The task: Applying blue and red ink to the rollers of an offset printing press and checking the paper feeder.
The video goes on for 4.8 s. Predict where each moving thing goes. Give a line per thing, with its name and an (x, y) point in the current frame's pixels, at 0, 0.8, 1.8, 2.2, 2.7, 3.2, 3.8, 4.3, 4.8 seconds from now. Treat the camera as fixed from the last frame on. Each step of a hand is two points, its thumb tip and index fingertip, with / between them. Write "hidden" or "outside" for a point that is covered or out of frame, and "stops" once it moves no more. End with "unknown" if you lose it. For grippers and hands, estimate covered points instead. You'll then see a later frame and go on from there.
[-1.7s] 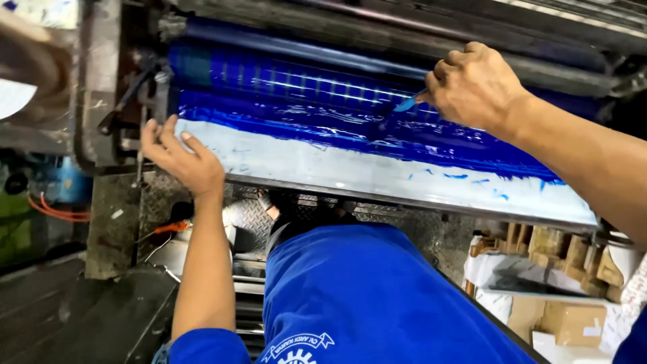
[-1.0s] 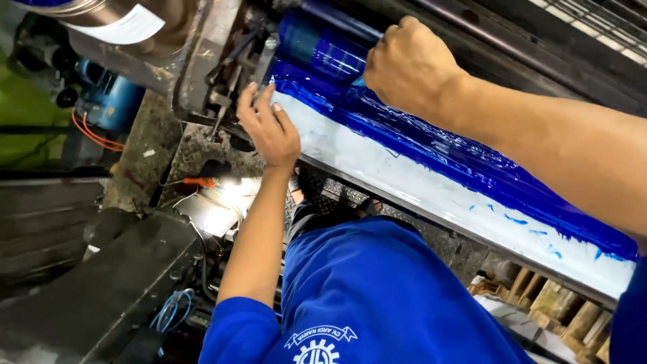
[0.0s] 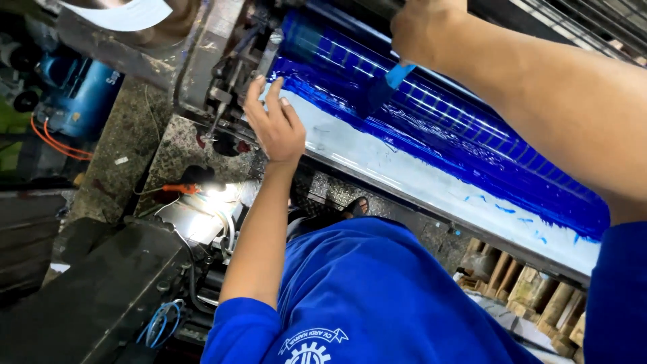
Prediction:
light blue ink spatula: (397, 76) (504, 128) (595, 180) (625, 197) outside (643, 249) (587, 210) (522, 171) (436, 117)
left hand: (281, 98)/(278, 79) (288, 94)/(281, 78) (277, 104)/(276, 85) (279, 108)/(277, 86) (236, 105)/(219, 95) (240, 105)/(217, 93) (272, 100)/(259, 88) (274, 100)/(264, 82) (280, 101)/(272, 83)
right hand: (412, 41)/(421, 28) (518, 122)/(542, 108) (616, 178)/(643, 167) outside outside outside (609, 220)/(614, 208) (539, 178)/(549, 166) (464, 122)/(472, 116)

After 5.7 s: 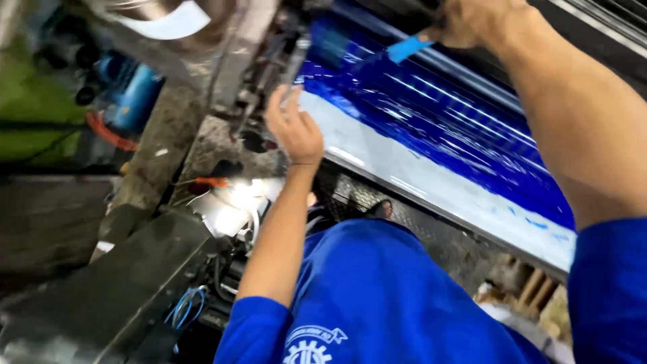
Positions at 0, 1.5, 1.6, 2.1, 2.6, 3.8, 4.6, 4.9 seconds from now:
light blue ink spatula: (404, 50) (528, 180) (541, 187) (537, 190) (511, 156) outside outside outside
large metal can of blue ink: (162, 16) (162, 16) (162, 16) (162, 16) (162, 16) outside outside outside
left hand: (298, 107)/(294, 84) (299, 102)/(297, 86) (299, 102)/(297, 85) (295, 102)/(291, 87) (296, 108)/(288, 88) (152, 51)/outside (139, 48)/outside (145, 57)/outside
right hand: (420, 40)/(442, 27) (545, 203)/(539, 217) (558, 212)/(550, 216) (540, 231)/(556, 210) (535, 190)/(531, 180) outside outside outside

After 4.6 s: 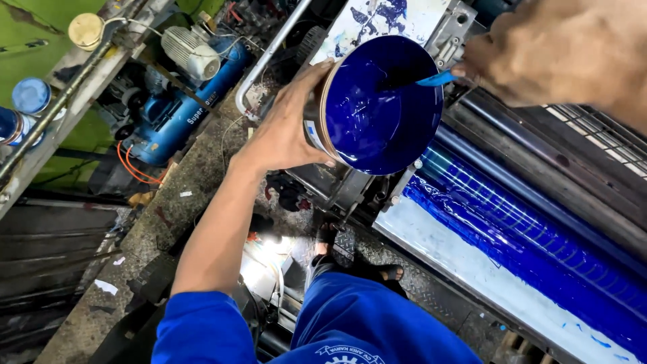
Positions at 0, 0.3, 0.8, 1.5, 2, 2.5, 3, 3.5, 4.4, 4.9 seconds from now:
light blue ink spatula: (430, 81) (441, 93) (433, 130) (417, 165) (397, 181) (399, 168) (484, 128) (395, 111) (558, 280) outside
large metal can of blue ink: (376, 106) (375, 115) (376, 129) (376, 129) (375, 126) (374, 116) (359, 81) (338, 74) (273, 85) hidden
left hand: (338, 164)/(324, 62) (334, 168)/(322, 69) (340, 169)/(331, 80) (346, 172)/(334, 83) (354, 173)/(345, 85) (352, 169)/(353, 81) (342, 148)/(327, 51) (334, 146)/(293, 68) (326, 134)/(276, 101) unknown
right hand: (480, 64)/(516, 38) (482, 80)/(512, 65) (475, 113)/(484, 98) (458, 161)/(465, 165) (435, 190)/(428, 214) (415, 200)/(415, 210) (518, 166)/(537, 172) (431, 150)/(404, 175) (556, 315)/(560, 315) outside

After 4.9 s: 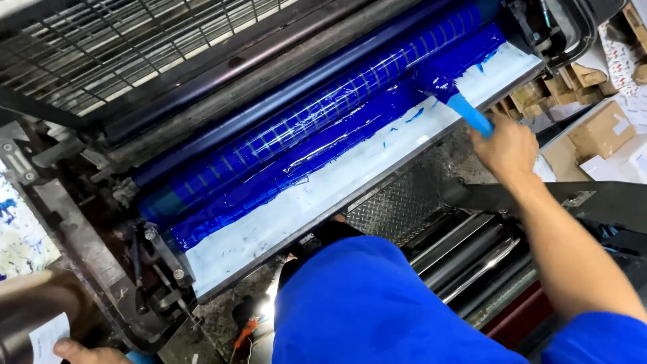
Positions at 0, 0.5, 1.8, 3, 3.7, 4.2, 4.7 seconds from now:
light blue ink spatula: (458, 103) (412, 80) (276, 116) (200, 131) (299, 153) (259, 142) (292, 118)
large metal can of blue ink: hidden hidden (45, 318) (3, 342) outside outside outside
right hand: (469, 132)/(486, 126) (438, 76)/(438, 64) (269, 91)/(274, 77) (200, 108)/(192, 92) (329, 146)/(317, 135) (280, 126)/(260, 120) (320, 103)/(299, 95)

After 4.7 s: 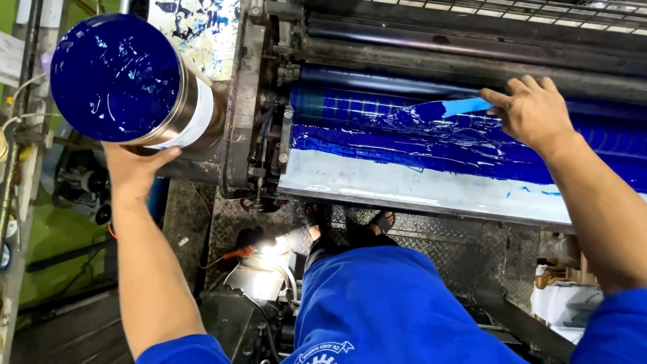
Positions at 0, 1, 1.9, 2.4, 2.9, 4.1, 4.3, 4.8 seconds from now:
light blue ink spatula: (457, 107) (204, 56) (235, 85) (241, 122) (234, 148) (210, 72) (203, 64) (189, 92)
large metal can of blue ink: (131, 86) (164, 81) (173, 82) (175, 86) (177, 92) (145, 68) (144, 70) (151, 73)
left hand: (176, 149)/(113, 114) (205, 153)/(99, 93) (200, 144)/(102, 74) (199, 138)/(101, 84) (199, 134)/(102, 90) (189, 136)/(97, 77) (198, 134)/(114, 94) (212, 127)/(125, 110)
right hand: (493, 112)/(480, 93) (255, 45)/(252, 28) (258, 64)/(285, 57) (271, 113)/(292, 116) (265, 153)/(278, 176) (262, 96)/(266, 71) (250, 94)/(259, 83) (234, 107)/(231, 142)

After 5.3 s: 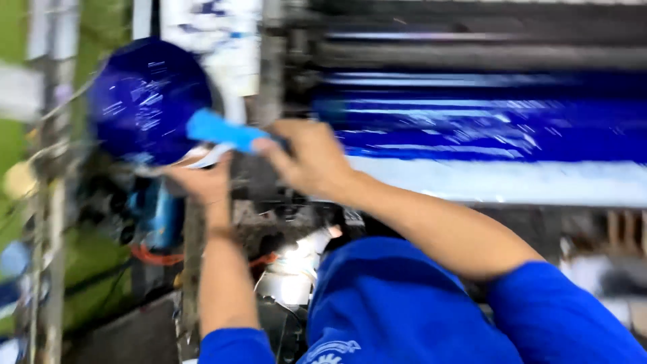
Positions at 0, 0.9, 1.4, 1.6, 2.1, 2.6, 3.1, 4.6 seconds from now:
light blue ink spatula: (210, 128) (431, 131) (471, 121) (486, 121) (514, 121) (511, 106) (571, 125) (605, 150)
large metal can of blue ink: (162, 106) (161, 109) (166, 111) (167, 112) (180, 117) (186, 135) (172, 122) (226, 128)
left hand: (228, 149)/(164, 152) (227, 153)/(154, 162) (227, 156)/(155, 164) (225, 157)/(157, 166) (223, 159)/(156, 168) (219, 166)/(162, 164) (221, 161)/(159, 169) (281, 165)/(241, 174)
right hand: (263, 146)/(272, 138) (457, 136)/(460, 133) (499, 115)/(504, 114) (515, 115)/(519, 113) (545, 114)/(547, 111) (546, 92)/(545, 88) (605, 122)/(614, 118) (631, 159)/(637, 162)

